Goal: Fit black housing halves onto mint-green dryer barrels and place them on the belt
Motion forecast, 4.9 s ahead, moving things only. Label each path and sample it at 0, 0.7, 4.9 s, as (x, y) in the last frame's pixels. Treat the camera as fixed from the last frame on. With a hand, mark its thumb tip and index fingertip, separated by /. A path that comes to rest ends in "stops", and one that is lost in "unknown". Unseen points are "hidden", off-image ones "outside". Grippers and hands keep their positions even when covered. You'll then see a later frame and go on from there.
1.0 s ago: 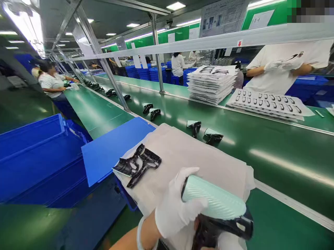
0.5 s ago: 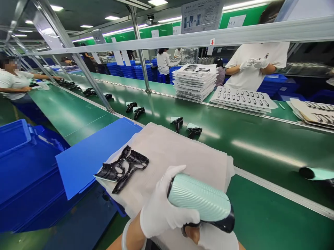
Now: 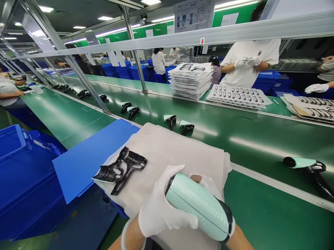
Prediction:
mint-green and black dryer housing: (199, 207) (198, 201) (170, 125)
mint-green and black dryer housing: (111, 172) (111, 172) (160, 191)
left hand: (200, 230)/(183, 166) (212, 234)/(171, 161) (164, 178)/(179, 179)
right hand: (192, 183)/(191, 191) (205, 171)/(196, 165) unknown

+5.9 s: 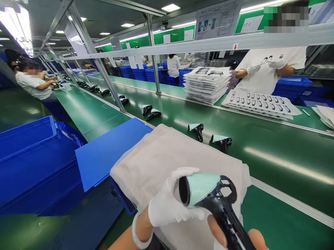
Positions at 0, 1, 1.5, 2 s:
mint-green and black dryer housing: (209, 192) (213, 211) (216, 216) (211, 213)
left hand: (206, 221)/(193, 172) (209, 233)/(192, 175) (219, 240)/(197, 177) (212, 212)/(189, 172)

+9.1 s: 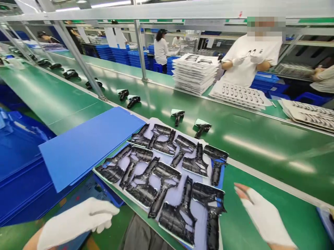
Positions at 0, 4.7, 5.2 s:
mint-green and black dryer housing: (208, 200) (214, 196) (221, 205)
left hand: (116, 213)/(119, 214) (208, 190)/(203, 167) (231, 234)/(208, 168)
right hand: (238, 191)/(236, 188) (214, 246)/(199, 230) unknown

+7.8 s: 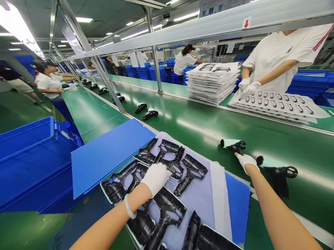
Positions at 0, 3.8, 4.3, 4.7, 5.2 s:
mint-green and black dryer housing: (233, 145) (177, 139) stops
left hand: (166, 176)/(170, 178) outside/(187, 195) (171, 224)/(192, 206) outside/(194, 204) outside/(196, 207)

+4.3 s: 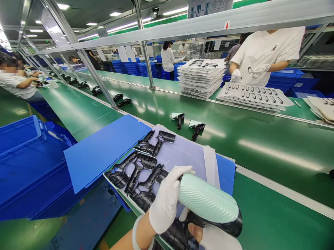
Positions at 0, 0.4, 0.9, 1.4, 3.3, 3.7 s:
mint-green and black dryer housing: (210, 204) (213, 210) (224, 214) (210, 212) (216, 130) (216, 130)
black housing half: (145, 145) (145, 145) (145, 145) (145, 145) (145, 142) (134, 137)
left hand: (178, 179)/(192, 170) (208, 233)/(193, 169) (208, 237)/(194, 172) (215, 236)/(197, 170) (140, 147)/(140, 147) (126, 139)/(130, 143)

